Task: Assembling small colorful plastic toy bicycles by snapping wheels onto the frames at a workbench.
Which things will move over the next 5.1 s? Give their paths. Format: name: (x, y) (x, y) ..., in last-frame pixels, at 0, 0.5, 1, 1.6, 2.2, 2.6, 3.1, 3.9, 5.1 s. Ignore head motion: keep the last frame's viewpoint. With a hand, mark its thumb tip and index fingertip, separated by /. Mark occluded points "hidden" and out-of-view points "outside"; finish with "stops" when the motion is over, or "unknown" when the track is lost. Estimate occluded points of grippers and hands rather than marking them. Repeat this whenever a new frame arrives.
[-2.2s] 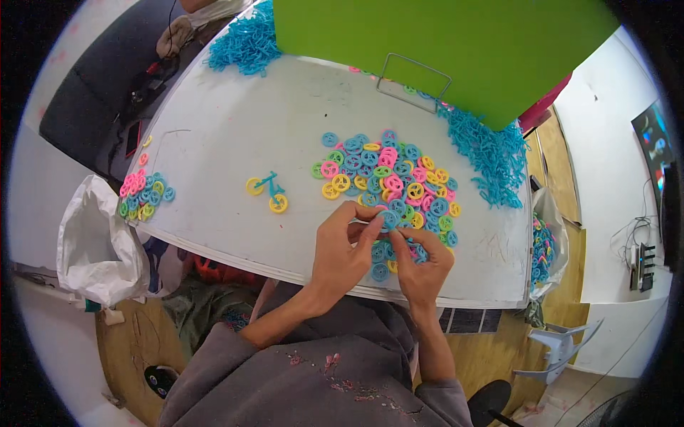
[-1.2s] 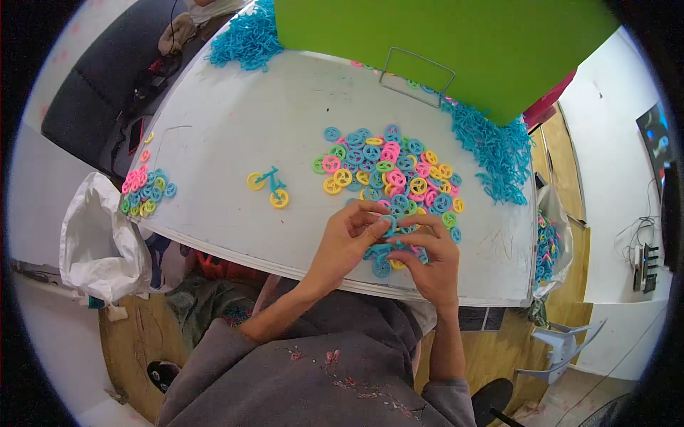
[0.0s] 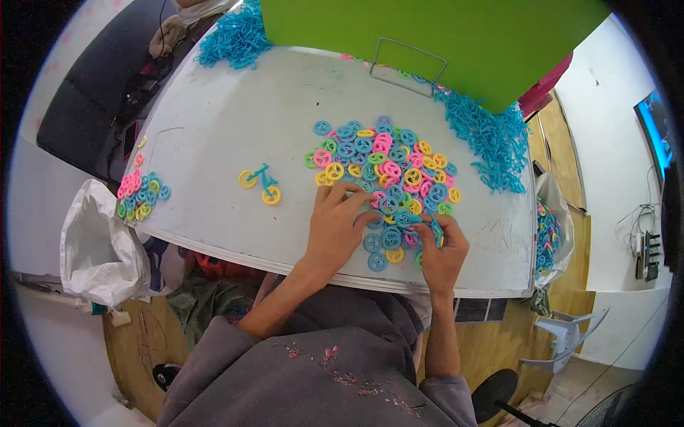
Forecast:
teal toy bicycle frame: (425, 223) (412, 227) (405, 231) (404, 220) (409, 211) (409, 217) (346, 203) (247, 179) (247, 179)
blue toy wheel: (405, 219) (430, 239) (423, 243) hidden hidden (428, 235) (360, 222) hidden (252, 194)
blue toy wheel: hidden (379, 211) (377, 214) (383, 217) (390, 210) (387, 214) (324, 197) (229, 183) (229, 183)
teal toy bicycle frame: hidden hidden hidden hidden hidden hidden hidden (510, 173) (399, 233)
blue toy wheel: hidden (335, 196) (335, 196) (335, 196) (335, 196) (335, 196) (335, 196) (335, 196) (376, 215)
left hand: (369, 215)/(371, 200) (377, 214)/(371, 204) (372, 214)/(373, 207) (370, 211)/(387, 202) (375, 208)/(390, 196) (372, 208)/(383, 201) (322, 202)/(321, 183) (301, 189)/(301, 172) (378, 213)/(372, 210)
right hand: (417, 227)/(422, 216) (411, 231)/(409, 220) (400, 236)/(400, 223) (397, 229)/(401, 221) (402, 217)/(400, 210) (400, 225)/(407, 218) (378, 235)/(382, 216) (501, 158)/(504, 152) (404, 233)/(401, 221)

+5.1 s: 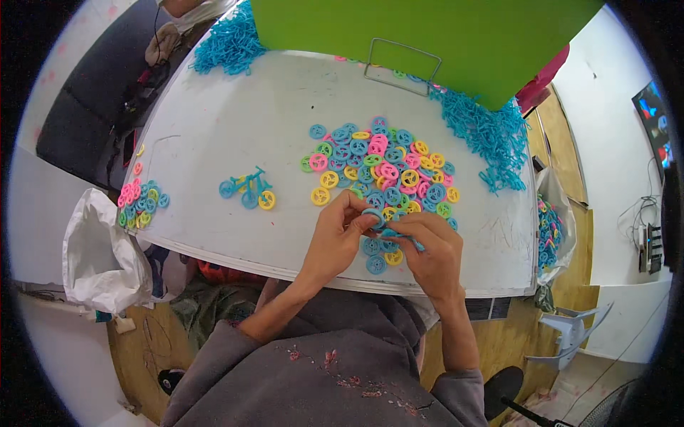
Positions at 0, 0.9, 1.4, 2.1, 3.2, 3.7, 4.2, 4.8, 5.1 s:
teal toy bicycle frame: (398, 235) (402, 222) (403, 214) (443, 219) (411, 223) (410, 230) (405, 230) (407, 223) (402, 222)
blue toy wheel: (373, 218) (384, 219) (383, 211) (418, 235) (415, 234) hidden hidden (388, 246) (385, 249)
blue toy wheel: (371, 247) (371, 247) (371, 247) hidden (384, 225) (385, 224) (383, 227) (386, 218) (385, 217)
left hand: (376, 216)/(369, 213) (369, 213)/(382, 205) (364, 204)/(376, 199) (391, 247)/(395, 230) (380, 224)/(379, 216) (382, 224)/(383, 216) (379, 227)/(379, 220) (377, 218)/(382, 204) (376, 218)/(379, 206)
right hand: (402, 235)/(398, 223) (395, 226)/(392, 223) (397, 216)/(396, 219) (440, 217)/(436, 196) (403, 226)/(399, 218) (402, 233)/(405, 223) (394, 233)/(397, 228) (402, 228)/(403, 222) (401, 224)/(400, 224)

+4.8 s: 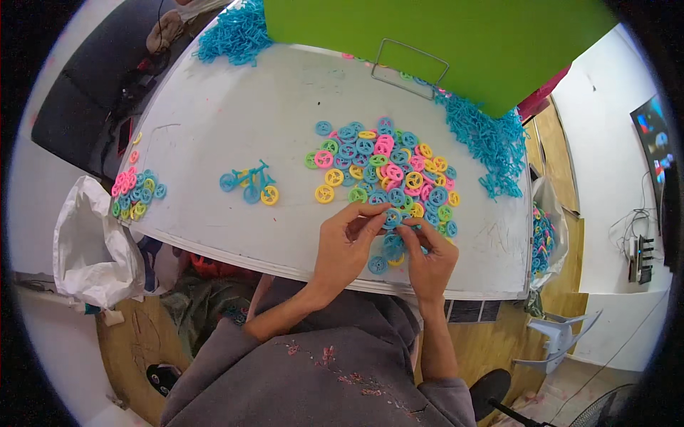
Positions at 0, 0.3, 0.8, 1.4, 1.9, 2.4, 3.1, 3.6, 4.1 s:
teal toy bicycle frame: (410, 224) (406, 223) (403, 222) (389, 236) (238, 174) stops
blue toy wheel: (393, 247) (390, 250) (383, 254) (375, 260) hidden hidden (231, 182) stops
blue toy wheel: (390, 219) (389, 218) (387, 219) (371, 225) (222, 185) (235, 160) stops
teal toy bicycle frame: hidden hidden hidden hidden hidden (513, 190) (415, 238) (406, 251) (406, 225)
yellow toy wheel: (324, 193) (324, 193) (324, 193) (324, 193) (324, 193) (324, 193) (324, 193) (324, 193) (354, 218)
left hand: (382, 218)/(386, 205) (380, 219)/(383, 207) (377, 218)/(379, 208) (372, 229)/(378, 212) (225, 180)/(223, 173) (252, 191)/(254, 182) (395, 233)/(401, 222) (378, 227)/(378, 213) (356, 215)/(353, 211)
right hand: (405, 229)/(406, 223) (404, 225)/(403, 225) (400, 228)/(402, 225) (388, 240)/(391, 224) (491, 203)/(499, 194) (516, 193)/(517, 191) (425, 228)/(415, 222) (405, 248)/(407, 233) (395, 232)/(401, 216)

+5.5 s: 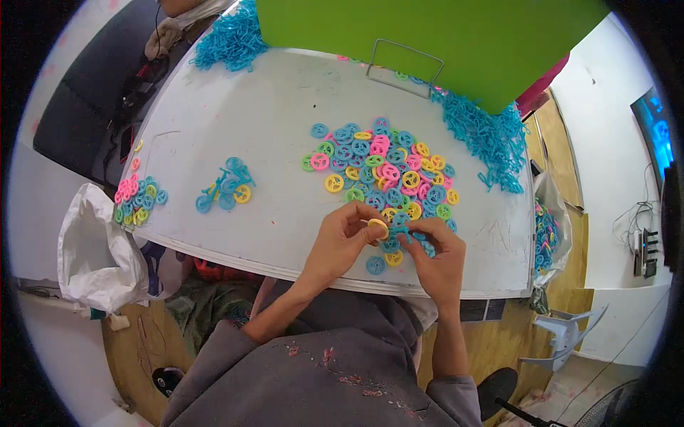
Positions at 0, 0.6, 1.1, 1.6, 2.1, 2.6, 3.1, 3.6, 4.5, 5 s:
teal toy bicycle frame: (407, 234) (399, 234) (398, 233) (393, 231) (392, 224) (391, 225) (381, 233) (377, 239) (386, 222) (390, 225)
yellow toy wheel: (377, 228) (372, 228) (369, 228) (365, 223) (368, 222) (370, 221) (364, 223) (363, 228) hidden hidden
yellow toy wheel: (335, 184) (335, 184) (335, 184) (335, 184) (335, 184) (335, 184) (335, 184) (335, 184) (356, 209) (359, 212)
left hand: (381, 230)/(382, 222) (376, 227)/(374, 221) (368, 229)/(372, 222) (362, 225)/(367, 220) (365, 213)/(372, 205) (363, 215)/(370, 206) (359, 217)/(366, 213) (362, 218)/(369, 217) (356, 207)/(355, 207) (362, 209)/(358, 208)
right hand: (401, 240)/(405, 226) (385, 236)/(392, 230) (386, 230)/(386, 232) (383, 227)/(381, 230) (386, 229)/(392, 214) (385, 230)/(390, 220) (374, 232)/(382, 228) (383, 244)/(382, 226) (387, 230)/(393, 216) (385, 231)/(387, 221)

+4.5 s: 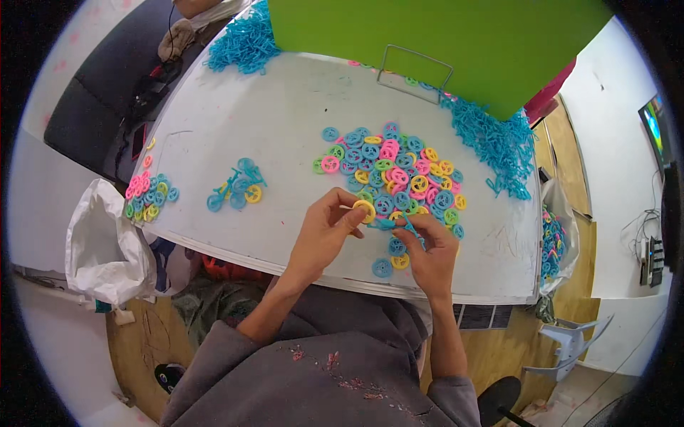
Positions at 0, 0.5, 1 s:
yellow toy wheel: (363, 211) (366, 214) (379, 218)

